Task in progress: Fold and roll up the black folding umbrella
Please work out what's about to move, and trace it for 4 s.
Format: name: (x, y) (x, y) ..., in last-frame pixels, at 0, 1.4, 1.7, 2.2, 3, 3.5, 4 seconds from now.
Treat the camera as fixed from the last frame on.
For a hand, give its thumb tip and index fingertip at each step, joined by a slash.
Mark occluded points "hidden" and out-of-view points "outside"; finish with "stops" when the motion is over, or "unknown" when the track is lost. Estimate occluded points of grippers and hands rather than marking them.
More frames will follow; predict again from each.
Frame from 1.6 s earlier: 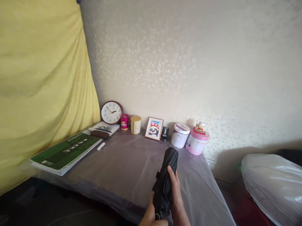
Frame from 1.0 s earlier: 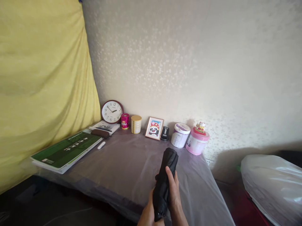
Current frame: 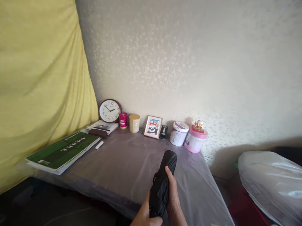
black folding umbrella: (162, 185) (159, 186) (156, 182) (155, 182) stops
left hand: (158, 220)/(157, 183) (158, 201)/(148, 176) (149, 201)/(151, 175) (146, 202)/(154, 179) (146, 203)/(151, 182) (141, 211)/(143, 185) (136, 212)/(146, 185)
right hand: (167, 167)/(162, 169) (162, 171)/(161, 170) (160, 175)/(166, 169) (160, 179)/(159, 177) (153, 174)/(150, 175) (164, 166)/(162, 165) (161, 178)/(157, 173)

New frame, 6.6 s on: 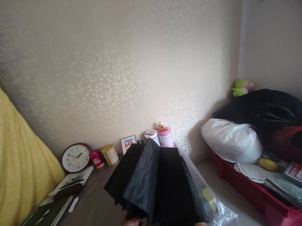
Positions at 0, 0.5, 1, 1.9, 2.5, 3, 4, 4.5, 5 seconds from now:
black folding umbrella: hidden hidden (159, 184) (166, 188) (169, 191) (170, 192) stops

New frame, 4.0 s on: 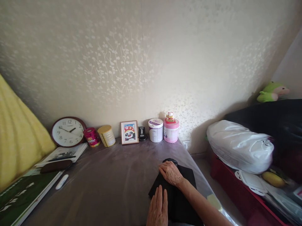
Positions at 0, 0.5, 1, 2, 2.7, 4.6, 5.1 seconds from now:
left hand: (157, 208)/(167, 191) (158, 209)/(165, 191) (156, 217)/(162, 190) (159, 225)/(162, 190) (157, 219)/(157, 192) (159, 218)/(160, 188) (159, 224)/(159, 188)
right hand: (160, 168)/(160, 172) (166, 163)/(163, 163) (177, 159)/(175, 157) unknown

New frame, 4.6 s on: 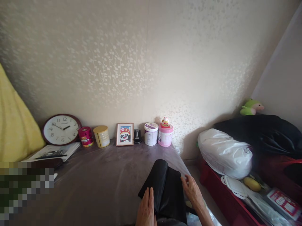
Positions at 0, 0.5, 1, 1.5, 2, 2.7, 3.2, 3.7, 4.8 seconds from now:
left hand: (148, 218)/(151, 189) (148, 223)/(150, 189) (147, 224)/(150, 190) (148, 221)/(148, 196) (156, 214)/(157, 189) (151, 216)/(154, 190) (150, 216)/(154, 189) (148, 217)/(153, 187) (148, 219)/(153, 187)
right hand: (182, 179)/(184, 177) (178, 175)/(178, 179) (162, 163)/(161, 168) (155, 166)/(155, 165) (152, 172)/(148, 174) (155, 164)/(151, 164) (154, 172)/(150, 172) unknown

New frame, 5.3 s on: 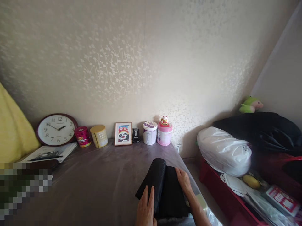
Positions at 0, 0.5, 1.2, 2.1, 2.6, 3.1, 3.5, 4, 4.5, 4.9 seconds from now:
left hand: (148, 223)/(152, 188) (148, 225)/(151, 188) (149, 224)/(150, 193) (148, 209)/(157, 189) (145, 212)/(155, 188) (145, 212)/(152, 188) (146, 219)/(149, 186) stops
right hand: (176, 167)/(176, 175) (169, 158)/(170, 167) (153, 161)/(154, 158) (151, 170)/(147, 168) (157, 161)/(154, 159) (156, 164)/(153, 162) (176, 168)/(174, 169) (172, 166)/(171, 172) (174, 172)/(175, 177) (173, 172)/(176, 180)

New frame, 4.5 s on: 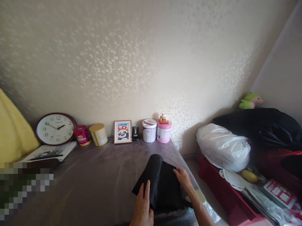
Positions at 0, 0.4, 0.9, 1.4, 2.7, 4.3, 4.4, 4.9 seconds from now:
black folding umbrella: (159, 183) (158, 184) (156, 184) (153, 184) (155, 182) (146, 181) (148, 182) (151, 185)
left hand: (145, 212)/(148, 181) (145, 212)/(148, 181) (146, 216)/(148, 184) (143, 215)/(144, 190) (142, 210)/(146, 180) (139, 202)/(137, 188) (139, 205)/(135, 185) (136, 213)/(133, 188)
right hand: (174, 169)/(175, 174) (173, 169)/(175, 176) (159, 159)/(158, 161) (149, 163)/(148, 164) (165, 171)/(161, 167) (147, 203)/(144, 188) (150, 199)/(147, 185) (165, 168)/(162, 172)

